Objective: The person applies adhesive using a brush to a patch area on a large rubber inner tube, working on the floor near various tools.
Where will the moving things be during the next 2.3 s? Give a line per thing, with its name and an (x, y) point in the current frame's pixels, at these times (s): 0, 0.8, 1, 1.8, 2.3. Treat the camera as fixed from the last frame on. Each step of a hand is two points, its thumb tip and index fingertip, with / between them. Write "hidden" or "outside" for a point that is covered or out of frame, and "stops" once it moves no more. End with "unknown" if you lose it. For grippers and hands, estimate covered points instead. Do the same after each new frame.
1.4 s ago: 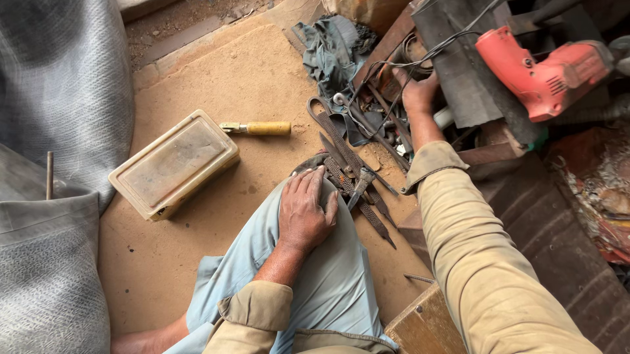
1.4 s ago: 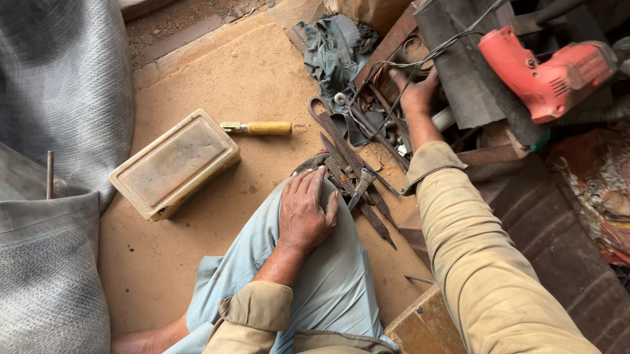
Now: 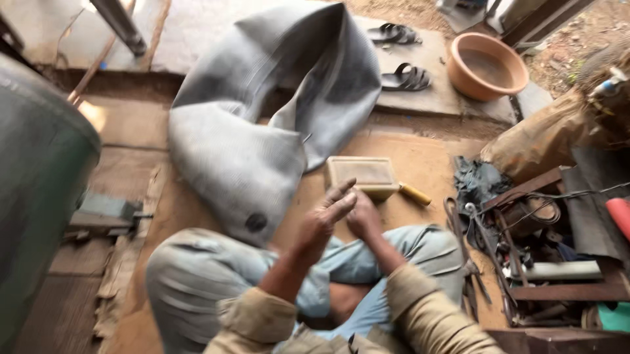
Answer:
beige plastic box with lid: (361, 176) (361, 176) (361, 176) (346, 159) (348, 161)
left hand: (339, 192)/(348, 182) (193, 165)/(181, 168) (205, 150)/(192, 149) (210, 150)/(191, 143) (211, 148)/(189, 136)
right hand: (340, 208)/(343, 198) (323, 193)/(323, 183) (340, 170)/(341, 164) (339, 172)/(340, 166) (343, 177)/(349, 180)

